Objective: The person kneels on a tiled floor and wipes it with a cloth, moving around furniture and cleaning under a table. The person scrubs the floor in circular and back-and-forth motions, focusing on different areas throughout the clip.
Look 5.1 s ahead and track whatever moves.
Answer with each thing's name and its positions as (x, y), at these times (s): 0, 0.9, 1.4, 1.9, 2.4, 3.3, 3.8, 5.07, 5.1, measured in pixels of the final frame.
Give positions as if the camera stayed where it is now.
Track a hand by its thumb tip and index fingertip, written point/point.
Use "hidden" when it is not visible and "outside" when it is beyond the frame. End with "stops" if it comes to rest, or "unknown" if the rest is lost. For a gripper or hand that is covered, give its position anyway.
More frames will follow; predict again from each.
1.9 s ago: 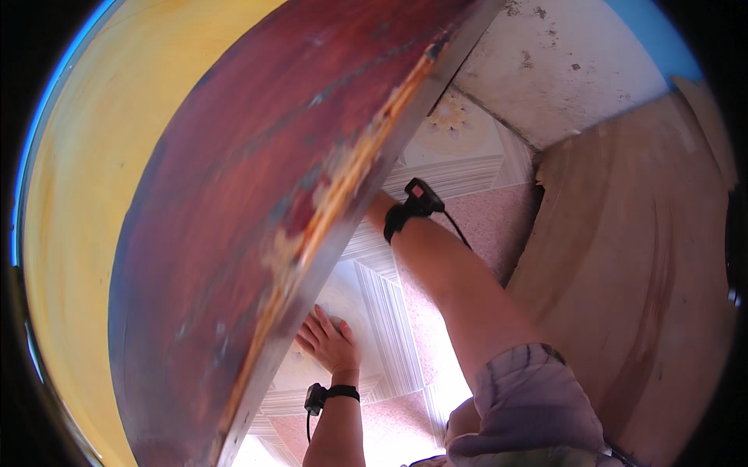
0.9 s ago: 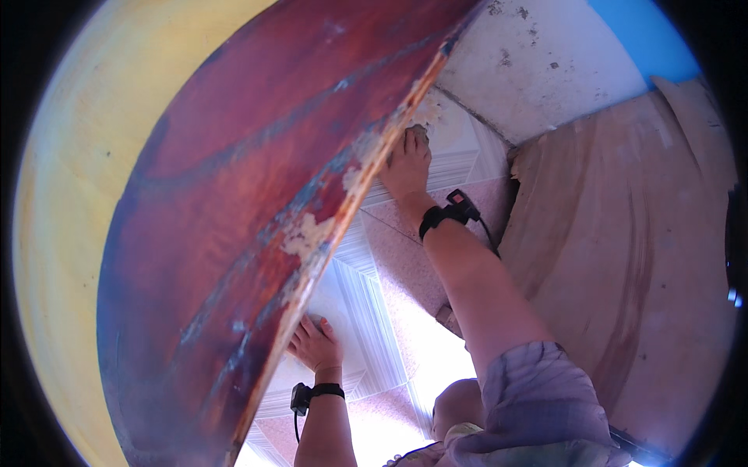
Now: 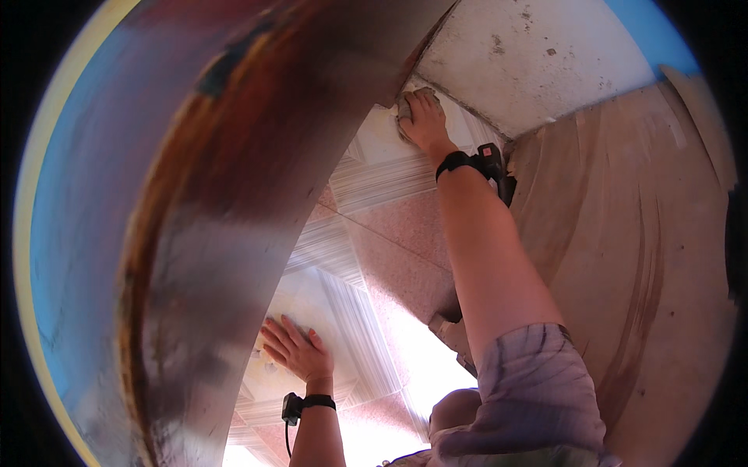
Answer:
grey-brown cleaning cloth: (411, 109) hidden hidden hidden hidden (319, 264) (335, 299) (372, 254) (376, 249)
left hand: (313, 328)/(282, 316) (317, 335)/(287, 321) (320, 332)/(296, 323) unknown
right hand: (403, 114)/(410, 95) (438, 168)/(445, 155) (420, 205)/(432, 190) (419, 202)/(431, 189) (407, 178)/(419, 166) (300, 278)/(295, 264) (316, 318)/(309, 300) (367, 243)/(385, 225) (378, 241)/(399, 224)

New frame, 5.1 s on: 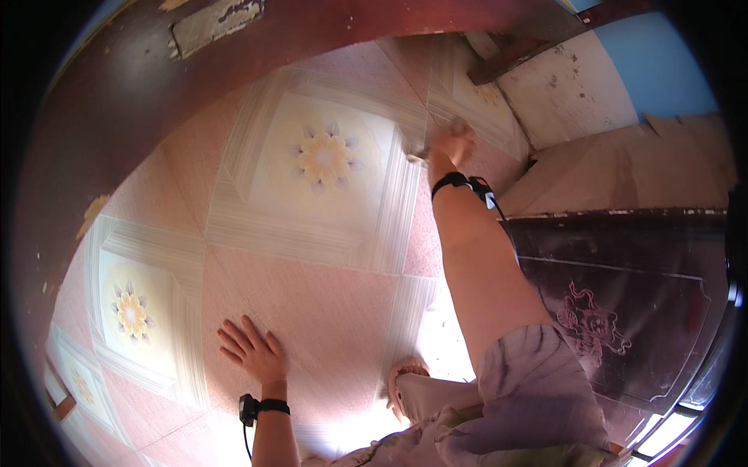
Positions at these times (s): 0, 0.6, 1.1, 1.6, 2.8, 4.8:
grey-brown cleaning cloth: (439, 139) (469, 135) (456, 113) (391, 125) (439, 165) (299, 392)
right hand: (447, 131)/(465, 129) (472, 124)/(487, 126) (451, 103)/(459, 94) (377, 136)/(387, 120) (441, 155)/(457, 151) (308, 395)/(290, 389)

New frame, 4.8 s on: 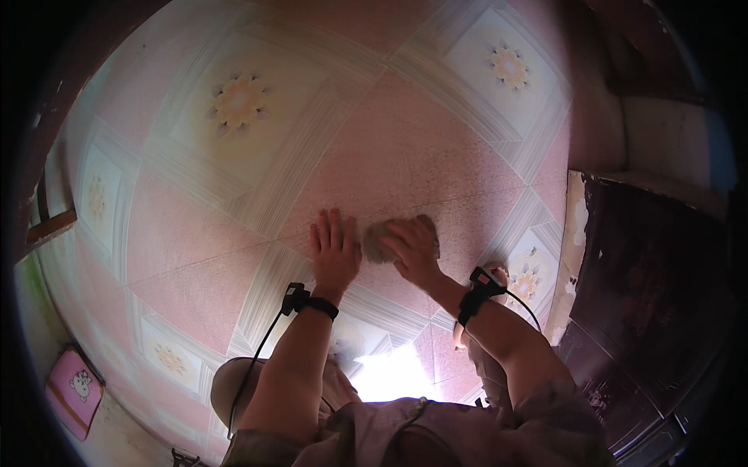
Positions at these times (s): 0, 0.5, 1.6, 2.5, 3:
grey-brown cleaning cloth: (395, 238) (412, 79) (327, 122) (318, 75) (259, 250)
left hand: (354, 238)/(348, 212) (359, 236)/(355, 212) (301, 277)/(282, 261) (301, 280)/(282, 263) (312, 271)/(297, 259)
right hand: (399, 246)/(389, 229) (420, 100)/(413, 72) (344, 136)/(326, 113) (311, 76)/(311, 53) (268, 253)/(250, 256)

